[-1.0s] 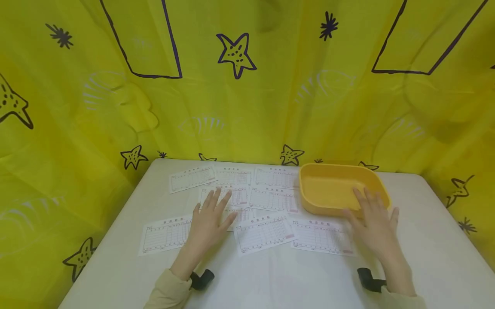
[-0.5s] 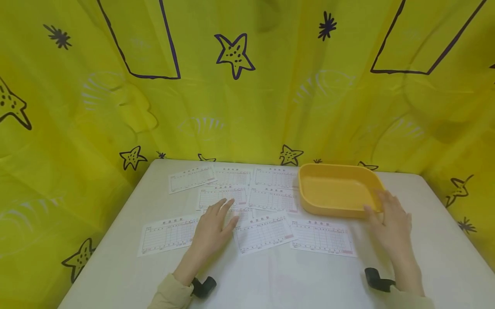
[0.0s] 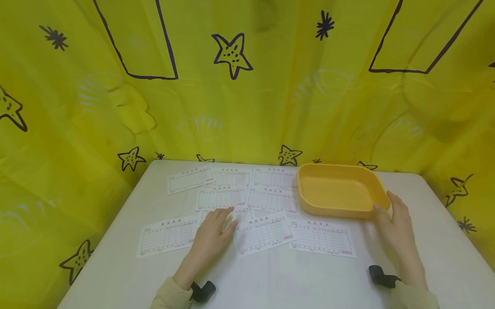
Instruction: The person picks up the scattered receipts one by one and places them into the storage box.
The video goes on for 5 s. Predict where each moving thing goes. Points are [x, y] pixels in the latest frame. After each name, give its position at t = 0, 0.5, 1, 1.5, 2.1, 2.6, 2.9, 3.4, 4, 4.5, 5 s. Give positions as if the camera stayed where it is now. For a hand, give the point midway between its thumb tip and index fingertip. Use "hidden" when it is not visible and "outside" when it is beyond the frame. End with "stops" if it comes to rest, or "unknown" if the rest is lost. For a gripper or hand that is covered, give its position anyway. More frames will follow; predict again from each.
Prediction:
white paper receipt: [265, 233] [265, 233] [265, 233] [264, 233] [264, 232] [263, 233] [263, 232] [261, 226] [270, 207] [289, 195] [306, 187]
left hand: [239, 215] [241, 225] [243, 229] [243, 230] [244, 231] [243, 228] [242, 221] [238, 215] [246, 202] [263, 190] [280, 182]

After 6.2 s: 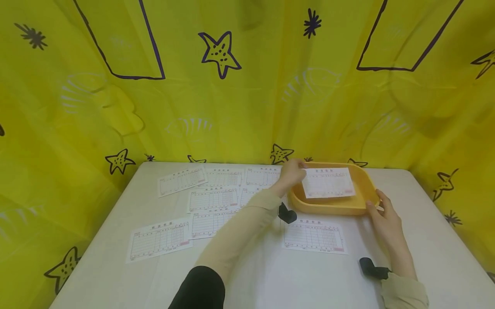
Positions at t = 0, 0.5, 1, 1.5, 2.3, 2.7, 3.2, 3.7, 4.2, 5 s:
white paper receipt: [328, 183] [330, 189] [329, 189] [328, 194] stops
left hand: [309, 171] [316, 175] [317, 174] [316, 171] [299, 198] [296, 215] [292, 221] stops

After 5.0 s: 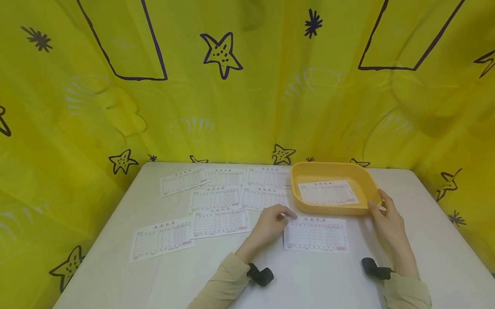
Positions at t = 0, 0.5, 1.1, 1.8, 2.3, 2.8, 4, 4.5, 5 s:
white paper receipt: [315, 233] [320, 222] [325, 199] [331, 183] [333, 190] [331, 193] stops
left hand: [294, 220] [295, 208] [301, 187] [309, 174] [318, 178] [318, 177] [280, 178] [248, 173] [217, 168]

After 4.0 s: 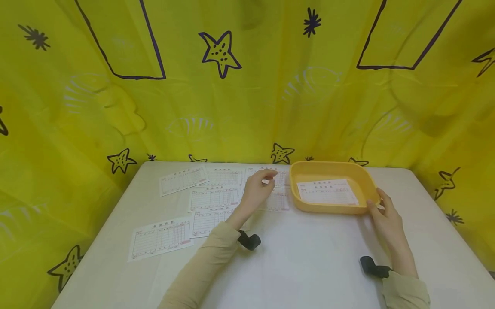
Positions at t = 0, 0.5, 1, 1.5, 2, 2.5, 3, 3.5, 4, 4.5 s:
left hand: [279, 177] [247, 172] [216, 168] [192, 171] [170, 172] [161, 174] [166, 179] stops

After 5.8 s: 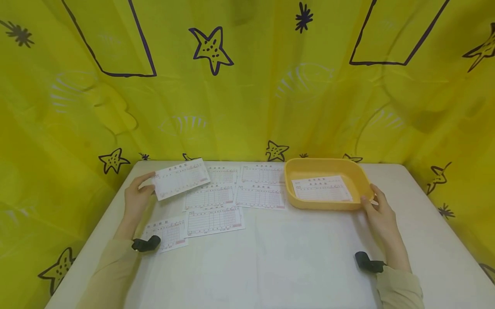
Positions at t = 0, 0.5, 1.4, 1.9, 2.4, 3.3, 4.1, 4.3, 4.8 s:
white paper receipt: [182, 179] [189, 181] [234, 183] [257, 185] [281, 181] [315, 181] [317, 186] stops
left hand: [155, 179] [161, 182] [208, 181] [232, 182] [256, 177] [297, 170] [297, 170] [293, 170] [279, 177]

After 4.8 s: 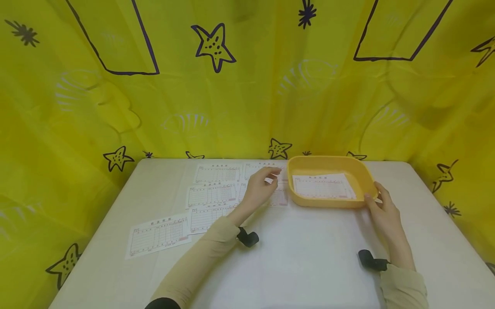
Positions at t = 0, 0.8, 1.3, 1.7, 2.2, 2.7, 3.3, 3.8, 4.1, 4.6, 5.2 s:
left hand: [282, 175] [249, 185] [214, 190] [176, 196] [143, 205] [139, 221] [142, 230] [142, 231] [138, 233] [143, 238] [129, 229]

